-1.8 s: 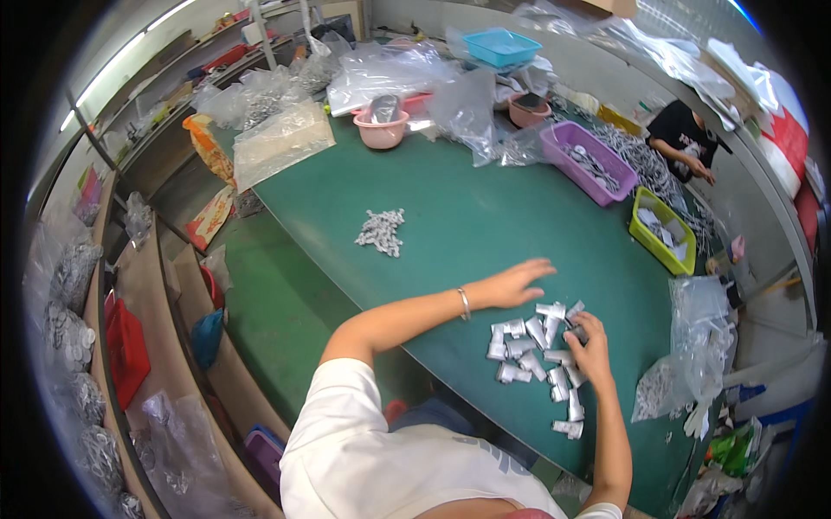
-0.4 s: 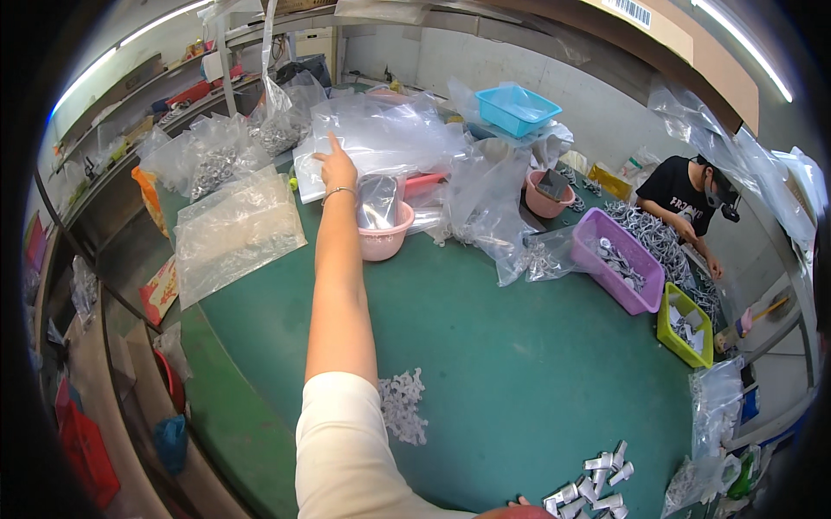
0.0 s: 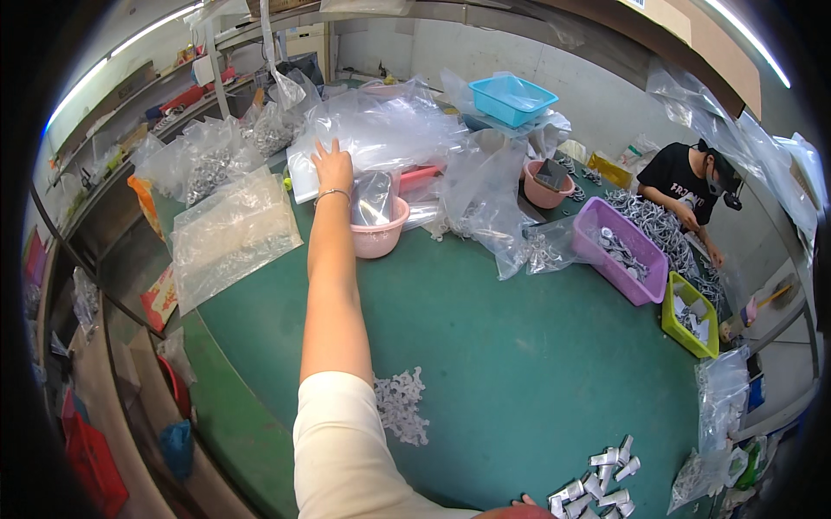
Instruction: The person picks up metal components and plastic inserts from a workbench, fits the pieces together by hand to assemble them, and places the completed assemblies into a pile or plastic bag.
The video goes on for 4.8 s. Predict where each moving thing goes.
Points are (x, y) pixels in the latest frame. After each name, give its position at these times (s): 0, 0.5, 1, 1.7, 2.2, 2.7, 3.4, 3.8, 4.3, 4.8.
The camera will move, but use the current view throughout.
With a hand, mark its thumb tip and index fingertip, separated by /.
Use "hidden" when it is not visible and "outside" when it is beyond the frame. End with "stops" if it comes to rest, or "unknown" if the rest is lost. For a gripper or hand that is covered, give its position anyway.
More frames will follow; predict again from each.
large clear plastic bag: (379, 130) (384, 127) (393, 129) (554, 464) (582, 487) (567, 465) (414, 109) (410, 153) (421, 159) (393, 142)
left hand: (341, 162)/(340, 156) (315, 119)/(319, 113) (295, 99)/(288, 84) (412, 379)/(427, 370) outside/(576, 498) outside/(559, 515) (272, 8)/(271, 15) (350, 142)/(343, 130) (357, 166)/(305, 133) outside/(579, 500)
right hand: outside/(499, 502) (502, 518)/(509, 498) outside/(503, 508) (599, 473)/(584, 463) (575, 498)/(561, 486) (579, 488)/(566, 479) outside/(506, 515) outside outside outside/(611, 505)

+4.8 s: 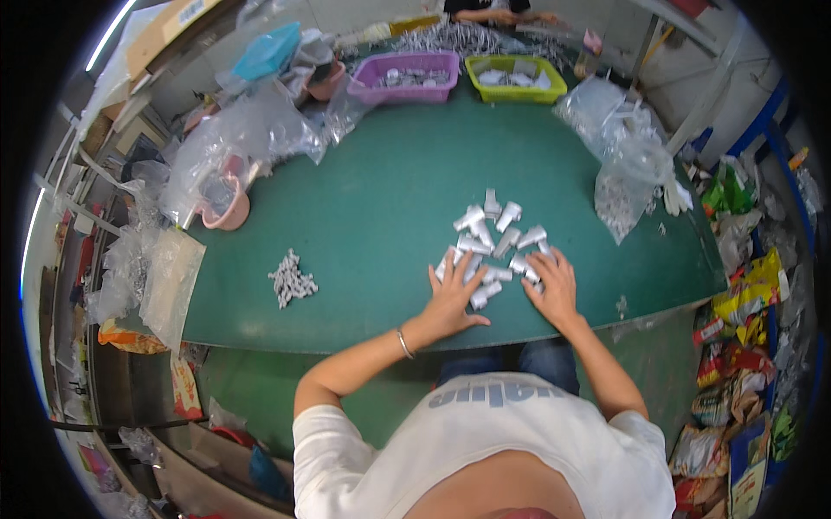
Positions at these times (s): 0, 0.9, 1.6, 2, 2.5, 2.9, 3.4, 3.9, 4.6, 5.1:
left hand: (485, 318)/(484, 267) outside (359, 1)/outside (368, 2)/outside outside outside outside outside outside outside
right hand: (527, 283)/(531, 259) (555, 75)/(548, 58) outside unknown

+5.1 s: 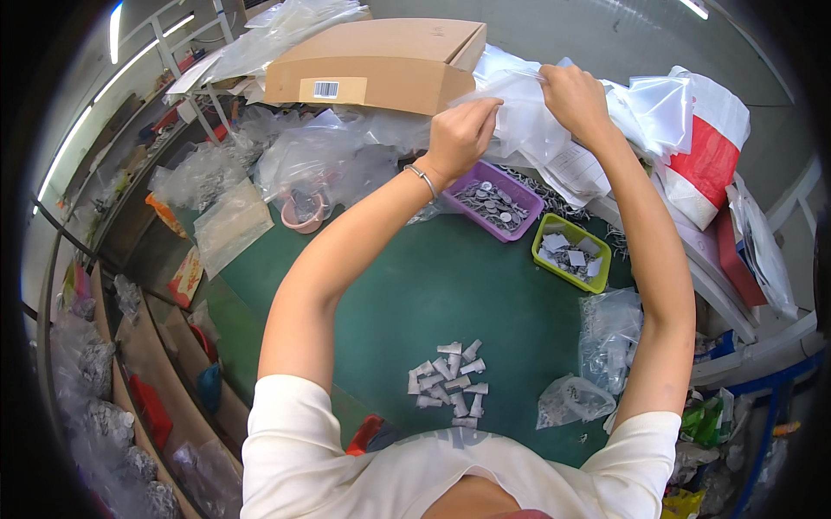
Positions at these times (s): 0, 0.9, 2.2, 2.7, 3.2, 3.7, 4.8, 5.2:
small clear zip bag: (513, 123) (365, 370) (370, 370) (375, 340) (392, 323) (399, 323) (404, 325) (407, 343)
small bunch of silver metal parts: hidden hidden hidden hidden hidden (442, 380) (445, 370) (403, 372)
left hand: (491, 109)/(500, 103) (330, 333)/(332, 324) (375, 381)/(364, 366) (333, 315)/(332, 313) (377, 324)/(375, 323) (382, 324)/(380, 323) (391, 328)/(390, 327) (391, 333)/(390, 335)
right hand: (546, 80)/(548, 83) (397, 439)/(398, 385) (359, 339)/(373, 364) (413, 372)/(427, 371) (456, 378)/(469, 377) (434, 369)/(443, 361) (456, 367)/(454, 354) (413, 362)/(404, 356)

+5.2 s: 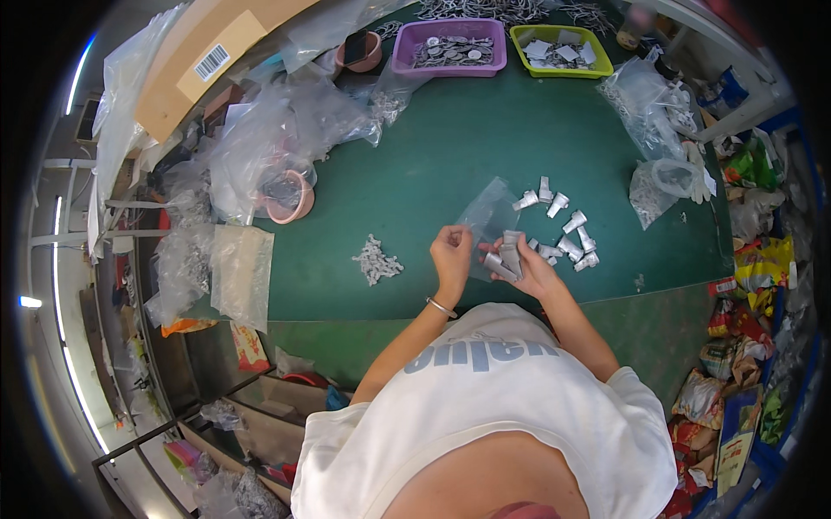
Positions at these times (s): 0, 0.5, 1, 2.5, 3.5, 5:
small clear zip bag: (484, 227) (494, 249) (476, 206) stops
small bunch of silver metal parts: (504, 257) (498, 253) (478, 199) stops
bunch of silver metal parts: hidden hidden (516, 254) (510, 254) (550, 268) (562, 280)
bunch of silver metal parts: (575, 244) (575, 244) (569, 251) (586, 243) (589, 275) (583, 294)
left hand: (467, 229)/(467, 232) (507, 256)/(504, 257) (447, 211)/(445, 212) (514, 268)/(519, 244) (549, 270)/(554, 245) (558, 272)/(571, 244)
right hand: (511, 241)/(498, 241) (488, 251)/(490, 228) (542, 254)/(543, 240) (574, 252)/(588, 238) (583, 278)/(577, 261) (581, 278)/(577, 265)

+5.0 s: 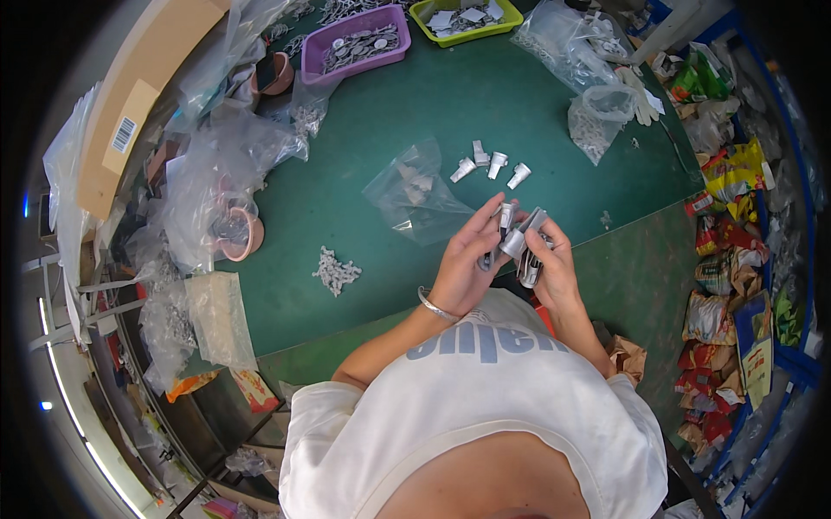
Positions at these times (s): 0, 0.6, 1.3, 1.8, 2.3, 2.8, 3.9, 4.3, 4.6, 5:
bunch of silver metal parts: (495, 237) (519, 250) (537, 242) (481, 208) (499, 236) (478, 258) (492, 227) (495, 233) stops
bunch of silver metal parts: (528, 247) (540, 231) (559, 229) (542, 231) (529, 241) (535, 189) (549, 248) (550, 249) (546, 227) (549, 230)
left hand: (495, 230)/(505, 198) (526, 276)/(526, 185) (535, 268)/(544, 210) (487, 201)/(495, 185) (519, 246)/(514, 221) (493, 255)/(489, 243) (497, 195)/(507, 188) (493, 196)/(507, 192) (499, 213)/(501, 198) (514, 228)/(499, 193)
right hand: (526, 230)/(520, 218) (557, 221)/(527, 194) (586, 217)/(550, 198) (569, 218)/(538, 199) (505, 260)/(518, 219) (518, 181)/(533, 188) (516, 238)/(514, 217) (526, 231)/(526, 206) (555, 204)/(546, 177) (562, 213)/(554, 186)

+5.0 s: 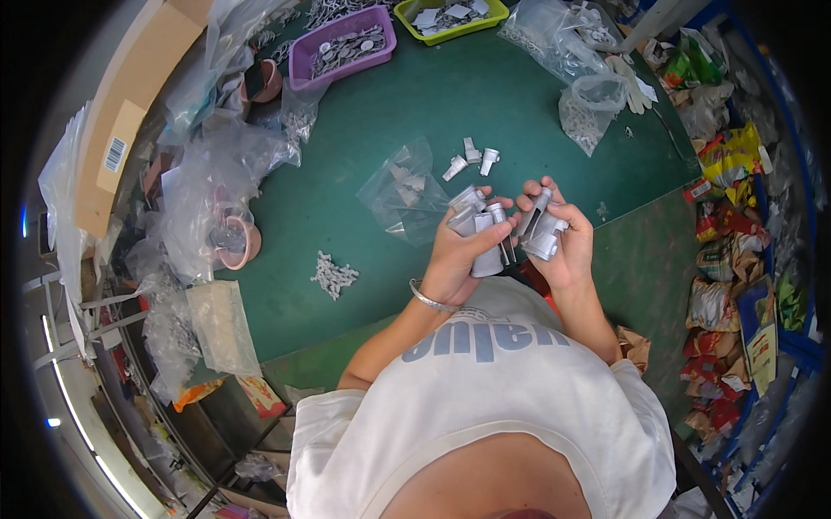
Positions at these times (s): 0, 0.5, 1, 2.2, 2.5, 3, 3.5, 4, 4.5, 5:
bunch of silver metal parts: (483, 237) (484, 236) (484, 237) (473, 249) (470, 242) (478, 210) (468, 192) (481, 203) (474, 174) (507, 188)
bunch of silver metal parts: (540, 226) (533, 224) (521, 224) (519, 254) (505, 251) (503, 203) (510, 145) (522, 139) (488, 145) hidden
left hand: (504, 226)/(488, 190) (504, 219)/(495, 195) (511, 230)/(498, 200) (503, 270)/(499, 220) (494, 260)/(502, 213) (492, 218)/(504, 180) (489, 198)/(471, 178) (501, 208)/(481, 186) (491, 167)/(478, 155) (521, 180)/(507, 168)
right hand: (553, 208)/(544, 180) (545, 191)/(531, 177) (538, 192)/(516, 184) (535, 239)/(538, 234) (519, 230)/(522, 224) (505, 184)/(513, 177) (523, 136)/(524, 137) (529, 137)/(531, 128) (485, 122)/(480, 126) outside

